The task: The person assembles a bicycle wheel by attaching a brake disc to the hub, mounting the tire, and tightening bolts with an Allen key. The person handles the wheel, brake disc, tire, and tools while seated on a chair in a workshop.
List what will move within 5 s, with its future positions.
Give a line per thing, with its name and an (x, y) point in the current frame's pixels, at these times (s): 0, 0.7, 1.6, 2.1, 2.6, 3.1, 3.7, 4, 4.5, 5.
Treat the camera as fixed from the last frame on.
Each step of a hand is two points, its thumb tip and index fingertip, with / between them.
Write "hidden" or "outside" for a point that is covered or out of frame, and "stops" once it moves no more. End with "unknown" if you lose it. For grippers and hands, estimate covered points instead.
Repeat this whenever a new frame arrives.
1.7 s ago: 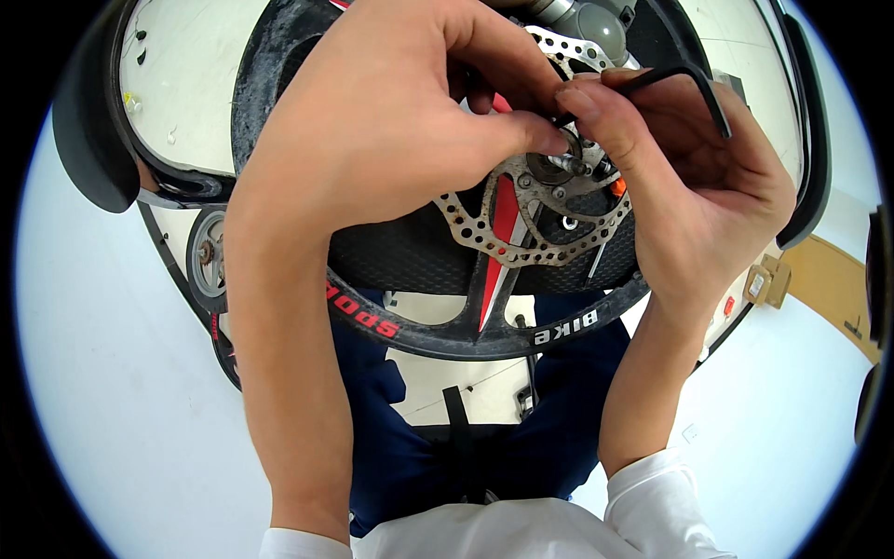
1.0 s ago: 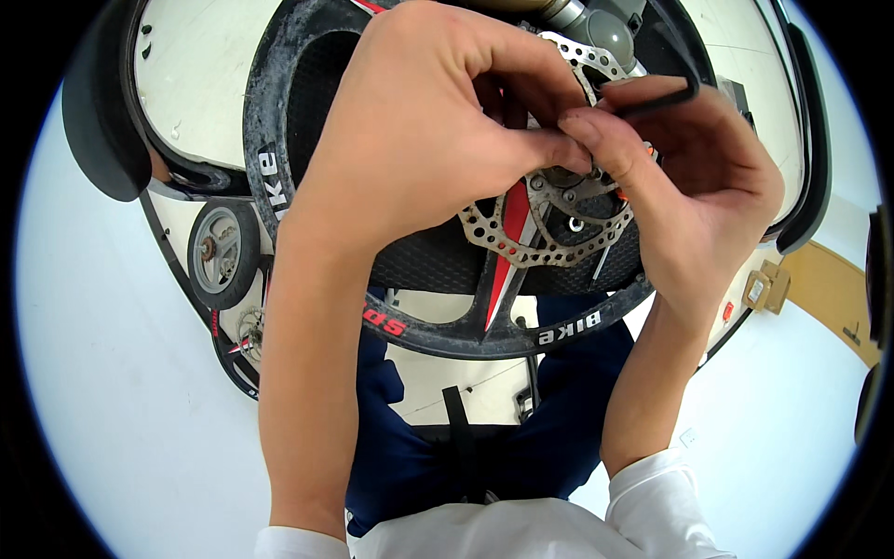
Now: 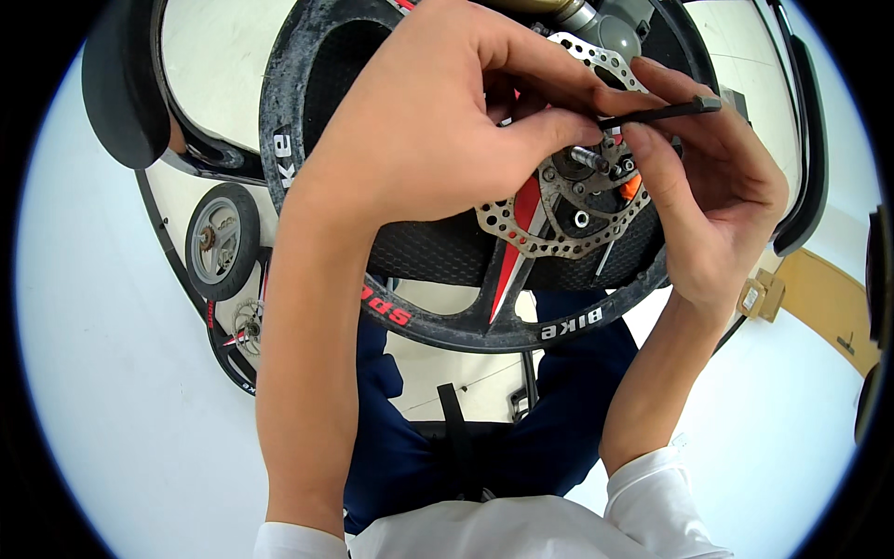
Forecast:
black L-shaped Allen key: (657, 113) (669, 109) (652, 187) (647, 170) (657, 181) (672, 164) (646, 206) (668, 182) (664, 181) (655, 180)
left hand: (576, 129)/(593, 93) (574, 138)/(582, 101) (566, 191)/(582, 163) (570, 188)/(574, 153) (579, 202)/(576, 168) (575, 197)/(592, 170) (574, 214)/(594, 179) (581, 201)/(593, 159) (581, 194)/(596, 157) (581, 194)/(587, 165)
right hand: (630, 131)/(637, 81) (637, 122)/(640, 68) (615, 201)/(619, 163) (618, 183)/(627, 145) (623, 184)/(644, 135) (642, 173)/(671, 141) (624, 207)/(696, 106) (619, 190)/(652, 151) (629, 192)/(638, 166) (615, 192)/(634, 157)

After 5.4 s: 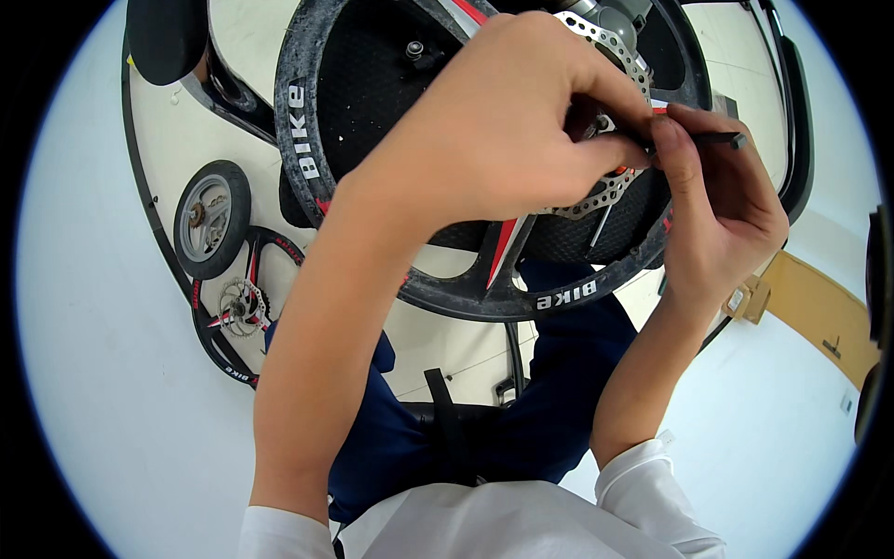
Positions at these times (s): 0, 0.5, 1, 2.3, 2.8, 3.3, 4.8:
black L-shaped Allen key: (694, 138) (676, 148) (671, 131) (702, 170) (683, 140) (714, 135) (687, 127)
left hand: (649, 170)/(660, 134) (611, 148)/(622, 125) (616, 147)/(622, 116) (650, 172)/(635, 134) (617, 159)/(628, 126) (673, 157)/(672, 103) (628, 119)/(651, 109)
right hand: (664, 124)/(677, 105) (645, 143)/(653, 115) (637, 142)/(656, 117) (647, 143)/(680, 120) (657, 143)/(677, 114) (687, 138)/(701, 117) (672, 133)/(682, 106)

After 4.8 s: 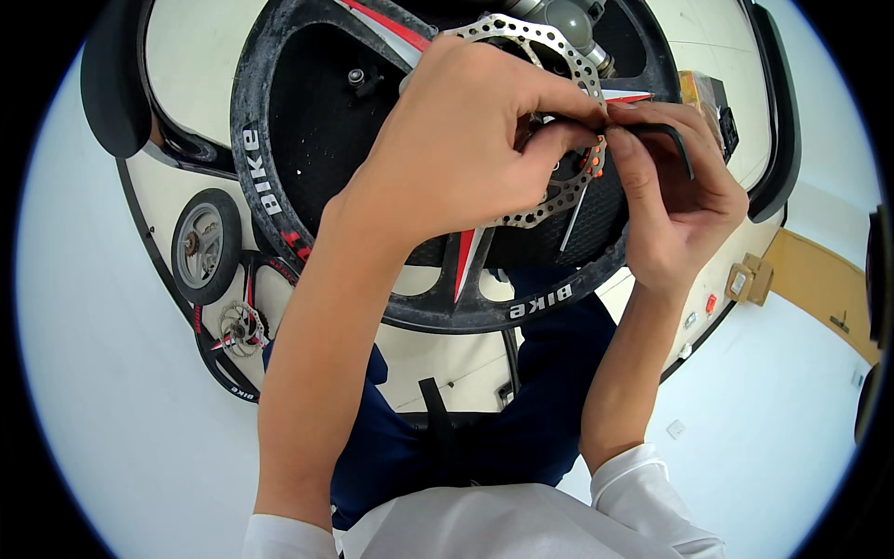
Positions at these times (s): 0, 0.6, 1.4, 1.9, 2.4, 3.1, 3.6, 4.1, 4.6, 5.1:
black L-shaped Allen key: (637, 129) (659, 136) (637, 116) (649, 117) (643, 122) (659, 104) (660, 104) (649, 110) (649, 107) (652, 100)
left hand: (569, 128)/(595, 113) (585, 135)/(608, 116) (581, 127)/(598, 100) (584, 129)/(607, 97) (582, 123)/(607, 85) (534, 66)/(560, 41) (532, 61)/(560, 33) (531, 59)/(555, 34) (529, 78)/(552, 62) (530, 83)/(548, 76)
right hand: (619, 138)/(629, 105) (692, 120)/(660, 103) (614, 126)/(629, 103) (615, 125)/(634, 103) (613, 125)/(634, 94) (645, 108)/(657, 91) (643, 110)/(655, 90) (623, 110)/(645, 89) (620, 106)/(647, 87) (628, 99)/(647, 85)

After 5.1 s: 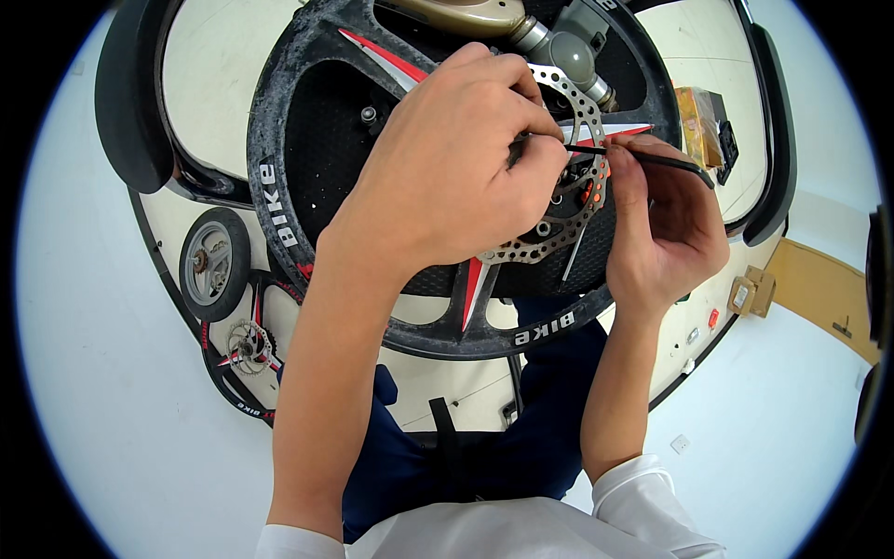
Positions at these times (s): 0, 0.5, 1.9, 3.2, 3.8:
black L-shaped Allen key: (638, 155) (639, 151) (639, 149) (707, 158) (604, 237)
left hand: (527, 145)/(544, 134) (521, 143)/(543, 129) (551, 152)/(570, 128) (520, 129)/(541, 112) (555, 122)/(548, 100)
right hand: (616, 154)/(635, 140) (625, 151)/(636, 128) (593, 136)/(618, 130) (694, 154)/(689, 128) (595, 224)/(603, 217)

